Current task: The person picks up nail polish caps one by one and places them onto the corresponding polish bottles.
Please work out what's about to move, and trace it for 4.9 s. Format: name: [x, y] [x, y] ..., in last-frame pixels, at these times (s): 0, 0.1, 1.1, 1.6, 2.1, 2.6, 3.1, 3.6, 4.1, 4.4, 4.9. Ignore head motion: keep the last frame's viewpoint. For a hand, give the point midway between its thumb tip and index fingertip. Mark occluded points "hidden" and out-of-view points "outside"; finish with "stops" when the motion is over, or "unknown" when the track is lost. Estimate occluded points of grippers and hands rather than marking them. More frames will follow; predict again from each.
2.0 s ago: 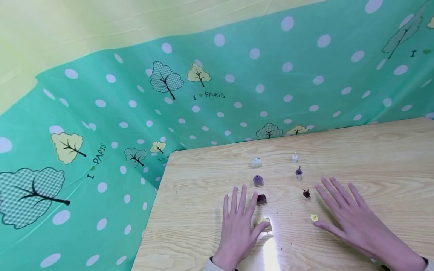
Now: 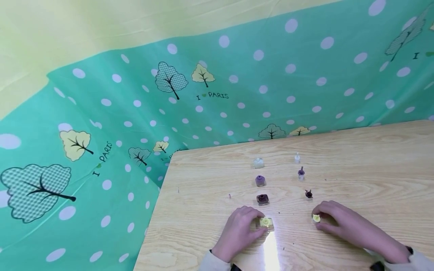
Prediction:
yellow nail polish bottle: [266, 224] [266, 224] [261, 220] [259, 217] [260, 216] [263, 216] [263, 216] [265, 217] stops
white cap with yellow brush: [317, 218] [317, 219] [315, 211] [310, 209] [303, 211] [295, 213] [291, 214] [287, 215] [284, 215] [281, 217] [280, 217]
right hand: [313, 224] [313, 224] [313, 217] [310, 214] [301, 215] [295, 217] [289, 217] [288, 218] [283, 219] [279, 221] [279, 222]

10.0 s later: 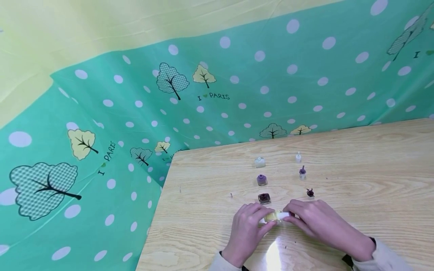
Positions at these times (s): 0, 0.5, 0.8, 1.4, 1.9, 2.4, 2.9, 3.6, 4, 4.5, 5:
yellow nail polish bottle: [270, 218] [269, 218] [270, 220] [269, 219] [270, 223] stops
white cap with yellow brush: [283, 215] [283, 215] [283, 217] [281, 216] [273, 218] [270, 222] stops
left hand: [274, 220] [274, 220] [275, 221] [272, 222] [268, 224] [268, 228] [265, 226] [259, 211] [258, 205] [258, 201] [260, 199]
right hand: [283, 220] [281, 219] [279, 220] [281, 219] [289, 219] [296, 221] [302, 218] [320, 201] [315, 197] [311, 198] [308, 200]

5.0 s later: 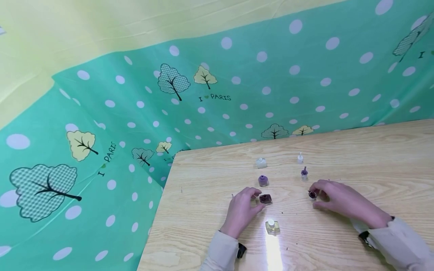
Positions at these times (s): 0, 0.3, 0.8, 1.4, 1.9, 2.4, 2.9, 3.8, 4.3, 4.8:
white cap with dark red brush: [313, 195] [312, 195] [312, 196] [312, 195] [309, 195] [304, 196] [296, 196] [289, 197] [288, 200] [286, 201]
right hand: [310, 202] [310, 201] [309, 202] [308, 200] [306, 199] [303, 199] [295, 201] [287, 201] [286, 204] [284, 206]

